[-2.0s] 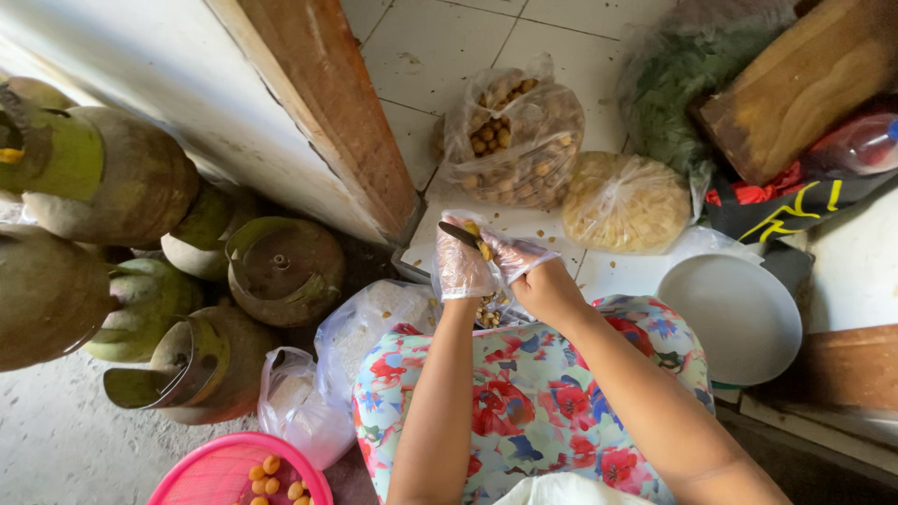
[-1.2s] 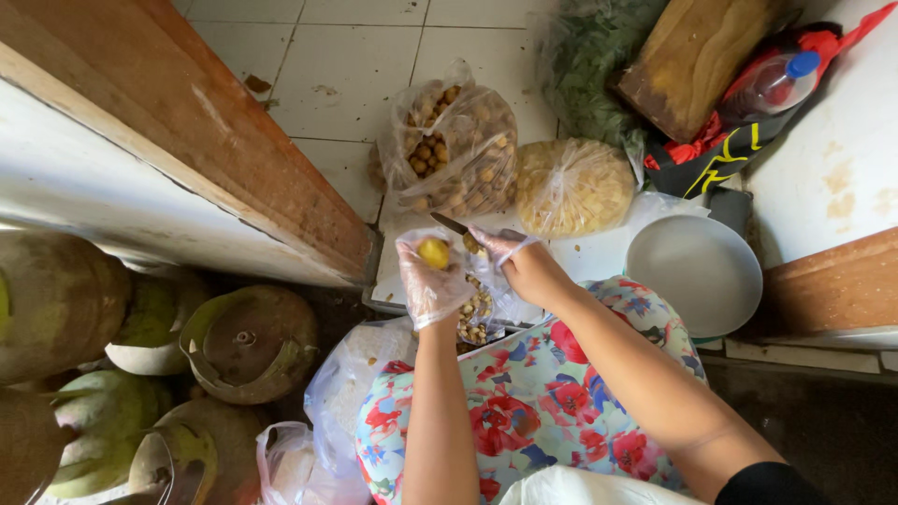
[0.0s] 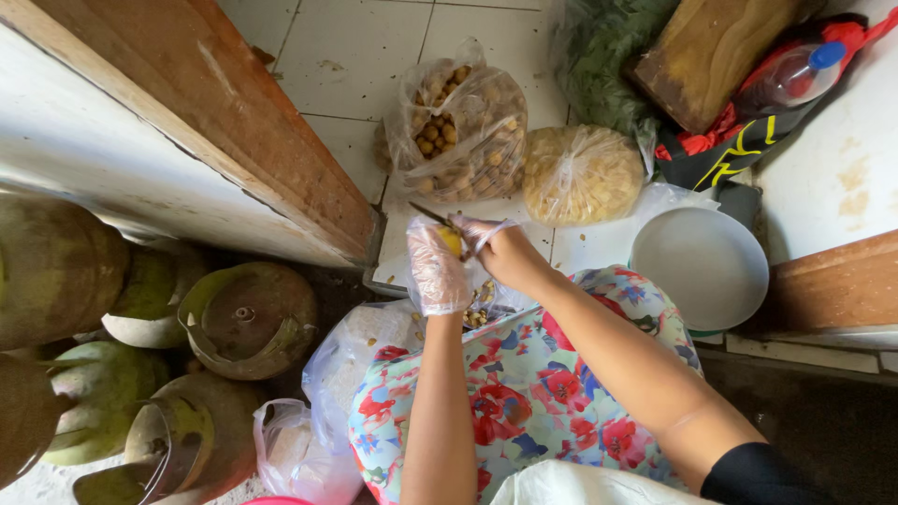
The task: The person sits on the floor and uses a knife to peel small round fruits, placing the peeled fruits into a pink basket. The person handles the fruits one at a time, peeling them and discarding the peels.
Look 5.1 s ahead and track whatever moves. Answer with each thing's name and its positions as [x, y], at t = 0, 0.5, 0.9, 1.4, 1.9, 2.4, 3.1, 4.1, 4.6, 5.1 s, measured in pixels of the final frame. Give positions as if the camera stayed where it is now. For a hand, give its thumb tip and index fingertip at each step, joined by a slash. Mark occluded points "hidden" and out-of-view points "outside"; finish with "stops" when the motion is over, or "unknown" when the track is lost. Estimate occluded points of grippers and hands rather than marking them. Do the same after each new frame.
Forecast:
small dark-bladed knife: [445, 223] [438, 250] [438, 253] [439, 231] [444, 246] [455, 223] [442, 243] [455, 230] [461, 216] [435, 251]
small round yellow fruit: [449, 241] [432, 238] [430, 239] [443, 246] [436, 236] [463, 245] [437, 230] [461, 245] [470, 246] [426, 238]
left hand: [442, 235]/[434, 228] [418, 232]/[426, 239] [406, 236]/[423, 237] [428, 230]/[434, 236] [430, 233]/[433, 234] [436, 230]/[449, 230] [463, 244]/[443, 230] [436, 229]/[450, 228] [446, 228]/[460, 232] [453, 238]/[432, 233]
right hand: [475, 242]/[453, 218] [481, 264]/[449, 237] [481, 265]/[450, 244] [478, 253]/[454, 226] [487, 267]/[458, 241] [485, 246]/[460, 218] [485, 264]/[454, 232] [487, 255]/[468, 235] [491, 242]/[473, 220] [470, 265]/[447, 241]

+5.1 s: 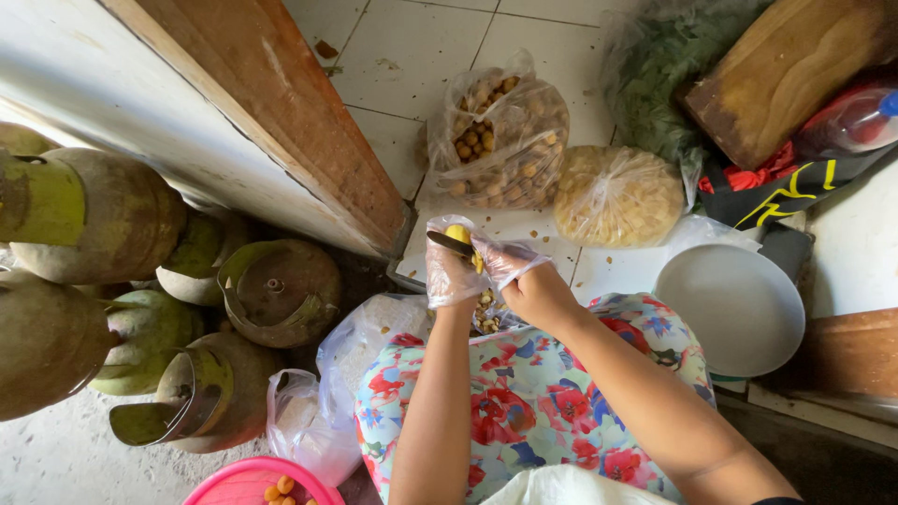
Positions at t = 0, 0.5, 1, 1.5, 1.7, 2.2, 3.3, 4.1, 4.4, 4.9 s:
small dark-bladed knife: [464, 248] [467, 247] [458, 248] [489, 220] [478, 230] [482, 230] [477, 232] [466, 238] [458, 248] [461, 246]
small round yellow fruit: [457, 236] [461, 241] [456, 237] [470, 237] [463, 231] [474, 235] [486, 248] [463, 235] stops
left hand: [483, 239]/[464, 232] [471, 235]/[463, 227] [481, 241]/[458, 230] [441, 224]/[471, 227] [433, 227]/[465, 220] [451, 225]/[474, 222] [459, 226]/[474, 227] [445, 221]/[456, 214] [457, 230]/[460, 228] [448, 237]/[456, 228]
right hand: [496, 267]/[477, 240] [498, 266]/[476, 238] [494, 268]/[470, 238] [509, 243]/[496, 218] [505, 258]/[490, 232] [501, 254]/[488, 233] [500, 255]/[485, 233] [494, 259]/[478, 234] [490, 268]/[470, 239] [490, 267]/[472, 240]

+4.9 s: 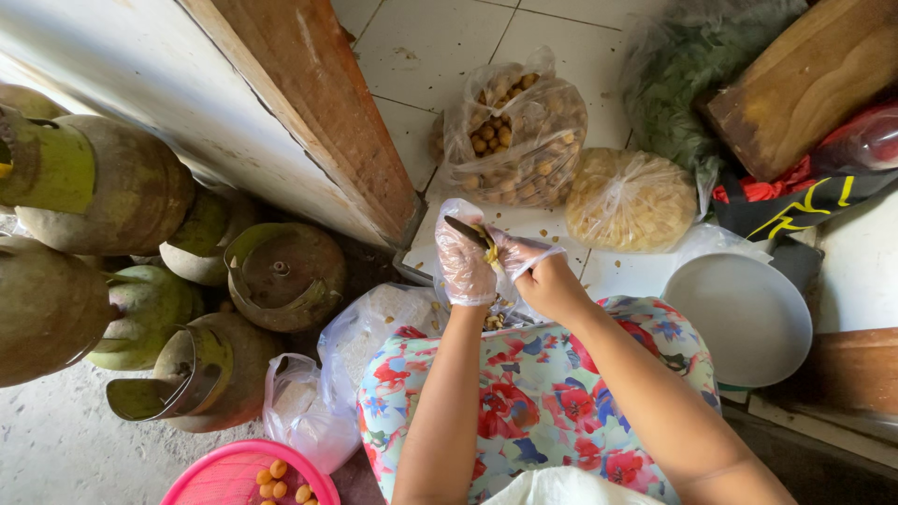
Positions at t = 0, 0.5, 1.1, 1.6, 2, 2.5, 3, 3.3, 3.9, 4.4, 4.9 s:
small dark-bladed knife: [478, 238] [490, 235] [495, 225] [478, 247] [480, 242] [493, 223] [481, 238] [481, 241] [490, 223] [479, 241] [483, 235]
left hand: [463, 229]/[471, 220] [460, 223]/[473, 215] [456, 233]/[470, 230] [464, 234]/[448, 227] [463, 227]/[466, 227] [451, 226]/[468, 228] [468, 223]/[472, 225] [460, 227]/[474, 224] [463, 227]/[482, 232] [449, 230]/[472, 229] [453, 220]/[467, 213]

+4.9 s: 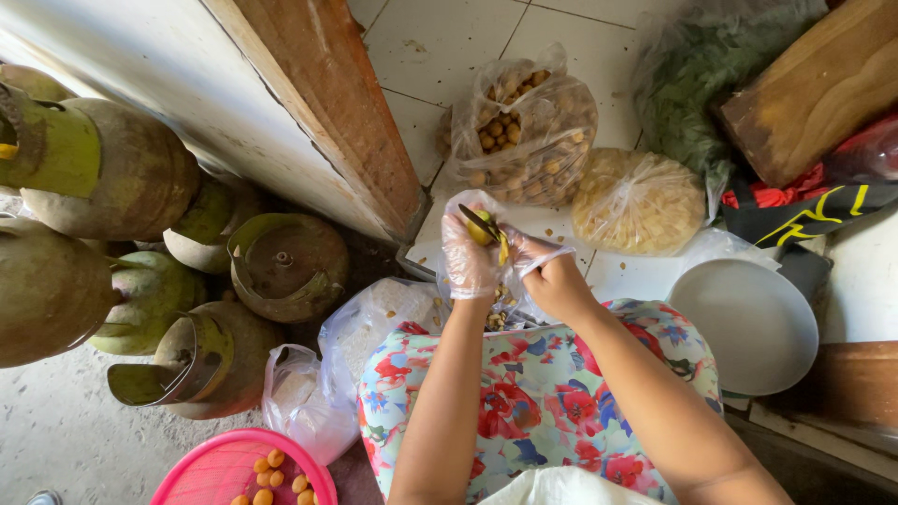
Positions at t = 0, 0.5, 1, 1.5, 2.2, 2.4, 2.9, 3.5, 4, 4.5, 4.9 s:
small dark-bladed knife: [490, 231] [485, 234] [500, 214] [481, 234] [480, 238] [476, 239] [480, 238] [490, 223] [493, 222] [484, 235] [484, 236]
small round yellow fruit: [480, 227] [478, 221] [497, 232] [478, 226] [475, 225] [474, 225] [475, 228] [483, 231] [482, 227] stops
left hand: [460, 216]/[474, 209] [492, 228]/[485, 213] [481, 225]/[494, 220] [469, 218]/[476, 217] [448, 218]/[470, 217] [467, 216]/[469, 220] [449, 219]/[465, 215] [450, 216]/[474, 215] [451, 216]/[485, 211] [455, 212]/[484, 208] [459, 213]/[480, 217]

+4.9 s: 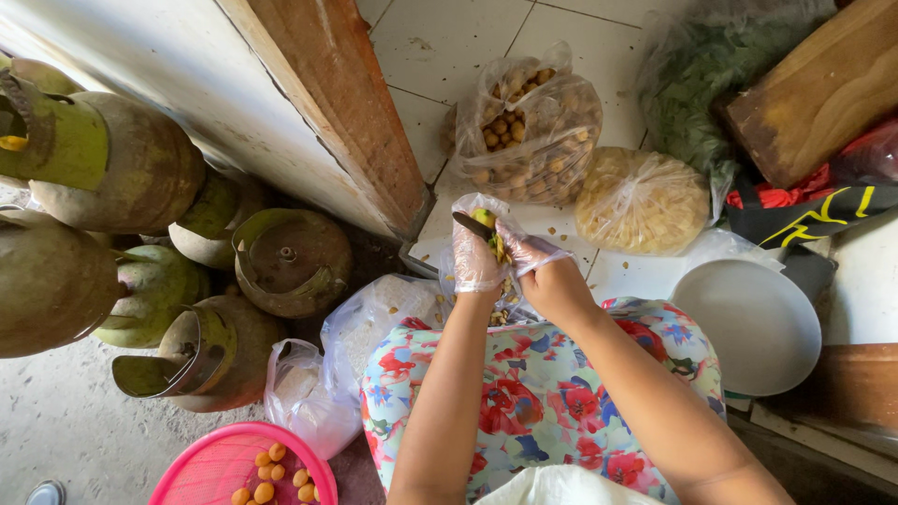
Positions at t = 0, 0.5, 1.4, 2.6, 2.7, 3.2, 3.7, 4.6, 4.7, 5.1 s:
small dark-bladed knife: [487, 234] [490, 226] [480, 235] [483, 228] [482, 227] [482, 229] [498, 210] [487, 224] [491, 221] [504, 197]
left hand: [462, 211]/[483, 215] [476, 222]/[488, 217] [442, 215]/[464, 217] [452, 214]/[465, 206] [450, 211]/[467, 204] [484, 218]/[479, 214] [459, 216]/[485, 216] [463, 218]/[475, 214] [467, 217]/[484, 216] [470, 207]/[491, 216]
right hand: [518, 260]/[500, 228] [521, 252]/[501, 225] [515, 264]/[492, 227] [513, 256]/[493, 228] [514, 254]/[495, 228] [516, 257]/[497, 215] [521, 238]/[513, 225] [511, 251]/[495, 225] [515, 247]/[501, 227] [526, 231]/[516, 211]

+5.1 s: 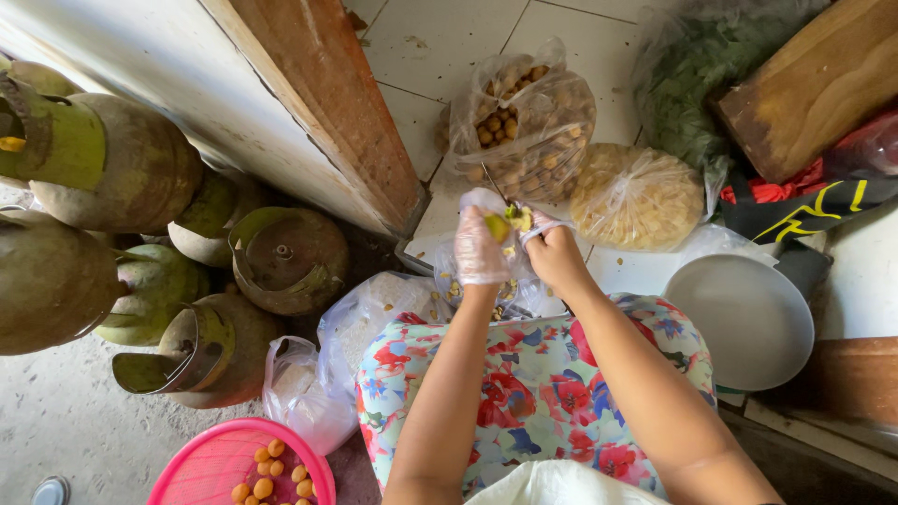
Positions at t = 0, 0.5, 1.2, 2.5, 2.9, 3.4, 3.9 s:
small dark-bladed knife: [501, 196] [483, 226] [476, 231] [484, 217] [475, 228] [474, 227] [482, 222]
small round yellow fruit: [495, 227] [476, 217] [469, 219] [472, 219] [472, 215] [472, 216] [481, 226]
left hand: [467, 207]/[489, 216] [486, 219]/[480, 215] [441, 214]/[461, 215] [443, 207]/[470, 206] [455, 205]/[468, 209] [463, 210]/[466, 213] [457, 206]/[470, 205]
right hand: [523, 231]/[514, 211] [512, 251]/[491, 218] [502, 257]/[485, 222] [508, 242]/[496, 213] [508, 252]/[488, 218] [500, 252]/[485, 220] [511, 249]/[495, 219]

